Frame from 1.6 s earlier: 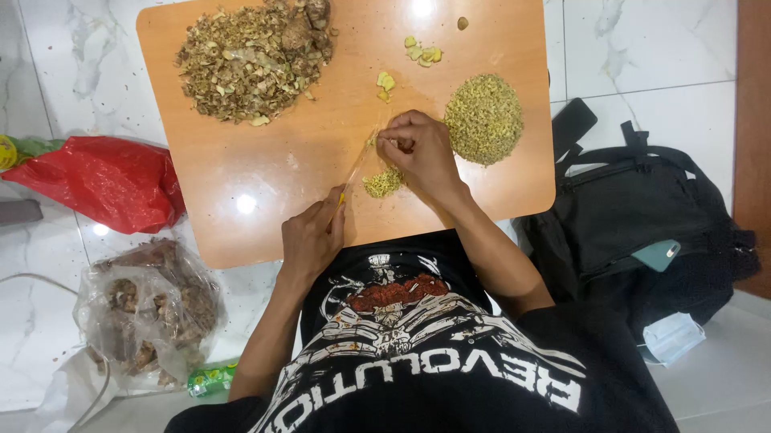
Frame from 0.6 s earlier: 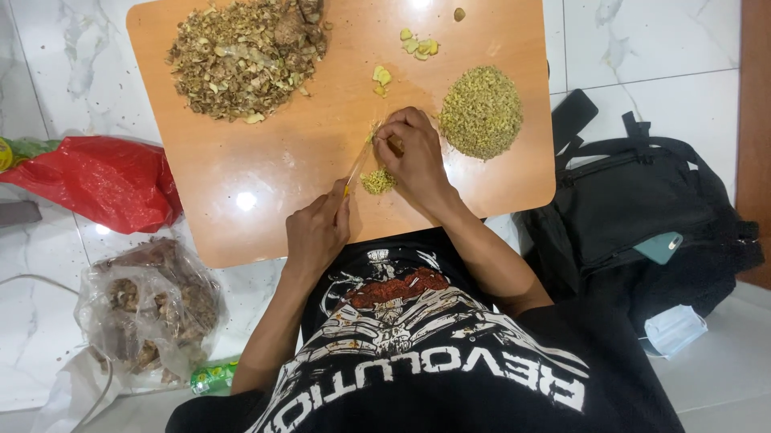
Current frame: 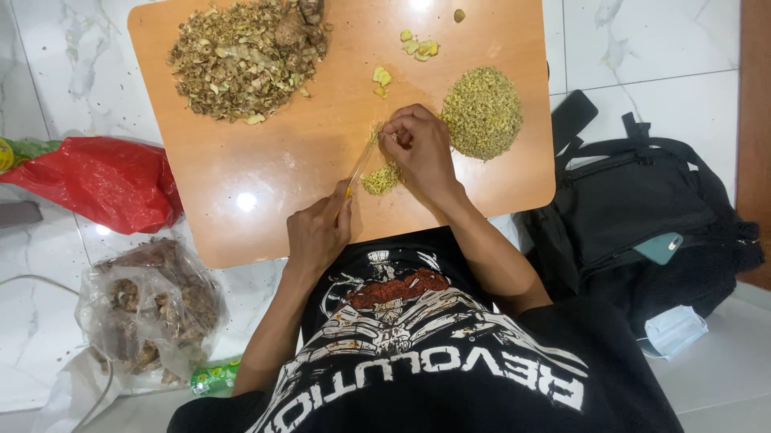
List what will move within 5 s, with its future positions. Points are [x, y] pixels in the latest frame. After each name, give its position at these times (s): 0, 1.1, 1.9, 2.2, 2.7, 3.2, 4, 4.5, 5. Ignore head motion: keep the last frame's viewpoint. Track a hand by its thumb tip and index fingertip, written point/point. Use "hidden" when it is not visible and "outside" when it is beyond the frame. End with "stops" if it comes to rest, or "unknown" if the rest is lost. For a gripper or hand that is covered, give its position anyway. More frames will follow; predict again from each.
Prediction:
yellow-handled knife: [358, 171] [333, 173] [348, 175] [351, 176] [350, 178] [351, 175] [355, 178] [350, 179] [349, 197]
left hand: [348, 200]/[349, 182] [329, 198]/[332, 181] [339, 204]/[340, 186] [344, 203]/[345, 185] [341, 206]/[346, 190] [344, 199]/[347, 181] [347, 200]/[348, 182] [338, 198]/[331, 200] [331, 215]/[340, 207]
right hand: [383, 138]/[385, 136] [377, 134]/[371, 132] [371, 147]/[371, 145] [373, 146]/[374, 144] [379, 146]/[379, 144] [380, 144]/[380, 145] [383, 145]/[382, 147] [398, 104]/[392, 93] [375, 76]/[375, 79]

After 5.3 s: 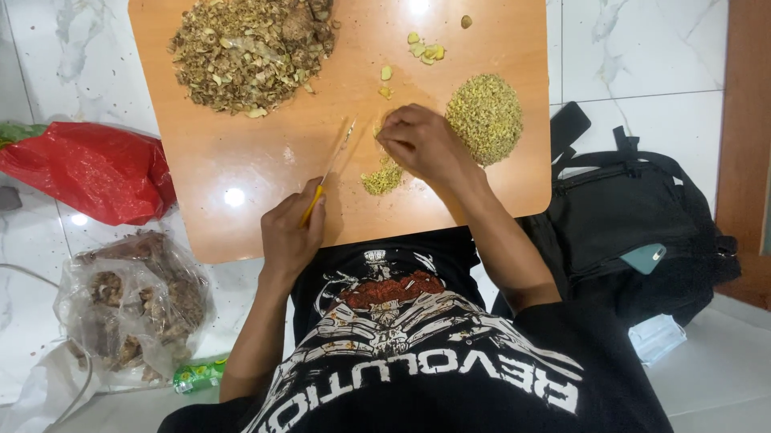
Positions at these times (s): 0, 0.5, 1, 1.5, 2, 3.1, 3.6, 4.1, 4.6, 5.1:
yellow-handled knife: [326, 174] [355, 171] [358, 169] [359, 168] [361, 168] [363, 170] [365, 170] [344, 169] [350, 175] [359, 175]
left hand: [317, 198]/[323, 179] [346, 193]/[348, 179] [350, 192]/[350, 176] [352, 191]/[352, 174] [352, 190]/[353, 173] [356, 192]/[356, 177] [358, 189]/[358, 174] [336, 194]/[338, 178] [343, 194]/[343, 179] [350, 195]/[352, 180]

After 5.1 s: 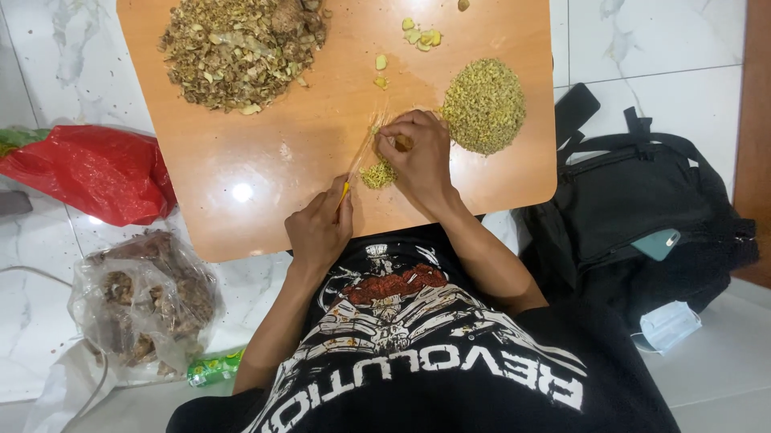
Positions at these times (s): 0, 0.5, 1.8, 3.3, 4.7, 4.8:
yellow-handled knife: [353, 171] [356, 167] [361, 169] [313, 157] [356, 159] [356, 159]
peeled ginger slice: [381, 61] [381, 61] [381, 61] [375, 101] [375, 121] [376, 121]
left hand: [345, 192]/[347, 176] [348, 189]/[350, 173] [353, 190]/[353, 175] [309, 185]/[315, 169] [346, 185]/[348, 169] [347, 186]/[349, 170]
right hand: [380, 140]/[380, 138] [382, 140]/[379, 138] [385, 140]/[385, 140] [375, 96]/[380, 112] [382, 127]/[382, 125] [381, 129]/[381, 125]

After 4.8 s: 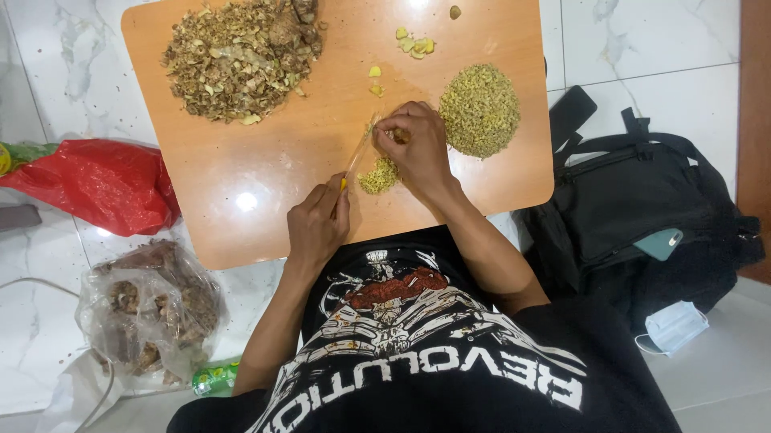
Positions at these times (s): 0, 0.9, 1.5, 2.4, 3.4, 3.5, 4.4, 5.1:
yellow-handled knife: [352, 165] [357, 160] [356, 165] [332, 165] [342, 171] [342, 171] [352, 167] [351, 174]
left hand: [344, 190]/[345, 176] [348, 183]/[349, 170] [351, 186]/[351, 173] [330, 190]/[327, 176] [338, 196]/[334, 181] [339, 196]/[335, 181] [347, 188]/[343, 175] [342, 198]/[344, 182]

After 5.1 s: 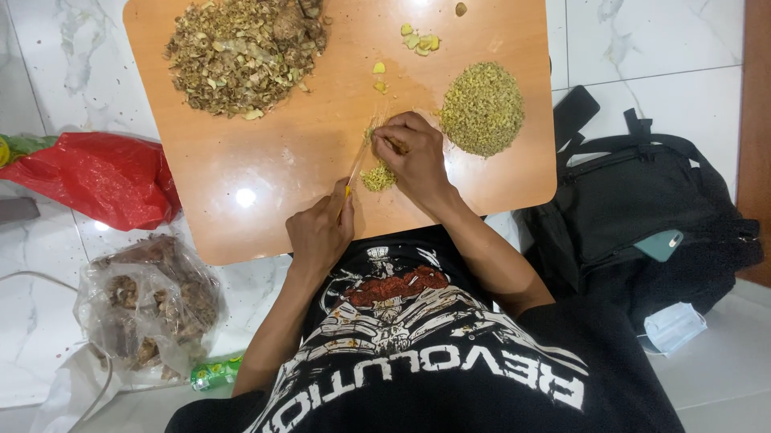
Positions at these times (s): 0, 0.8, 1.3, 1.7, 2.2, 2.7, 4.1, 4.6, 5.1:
yellow-handled knife: [355, 171] [360, 163] [361, 163] [361, 165] [354, 172] [336, 167] [320, 166] [345, 168] [350, 172]
peeled ginger slice: [378, 67] [378, 67] [378, 67] [378, 67] [378, 67] [378, 67] [377, 72] [372, 122] [372, 131]
left hand: [346, 195]/[348, 179] [354, 186]/[353, 171] [355, 188]/[353, 173] [354, 189]/[353, 172] [348, 193]/[349, 179] [332, 190]/[331, 177] [320, 190]/[317, 171] [338, 189]/[338, 176] [343, 192]/[344, 178]
right hand: [374, 141]/[373, 137] [379, 134]/[377, 134] [380, 137]/[380, 133] [382, 136]/[382, 134] [393, 133]/[385, 116] [384, 147]/[368, 139] [385, 69]/[379, 74] [377, 133]/[373, 129] [377, 136]/[379, 131]

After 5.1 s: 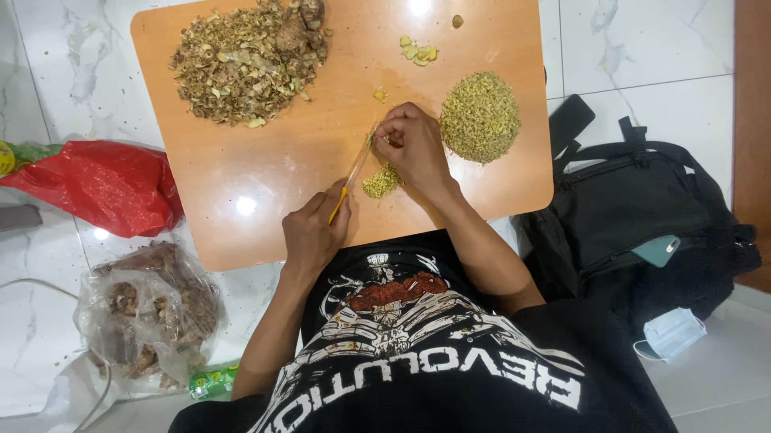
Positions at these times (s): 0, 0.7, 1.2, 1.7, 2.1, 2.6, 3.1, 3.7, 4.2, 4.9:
yellow-handled knife: [351, 177] [354, 178] [361, 168] [362, 170] [364, 168] [367, 167] [360, 171] [349, 173] [359, 176] [363, 175]
left hand: [344, 197]/[346, 183] [345, 205]/[346, 189] [352, 191]/[353, 176] [357, 191]/[356, 176] [360, 190]/[358, 175] [359, 188]/[360, 171] [354, 194]/[354, 178] [343, 198]/[341, 182] [352, 196]/[355, 180] [355, 199]/[355, 182]

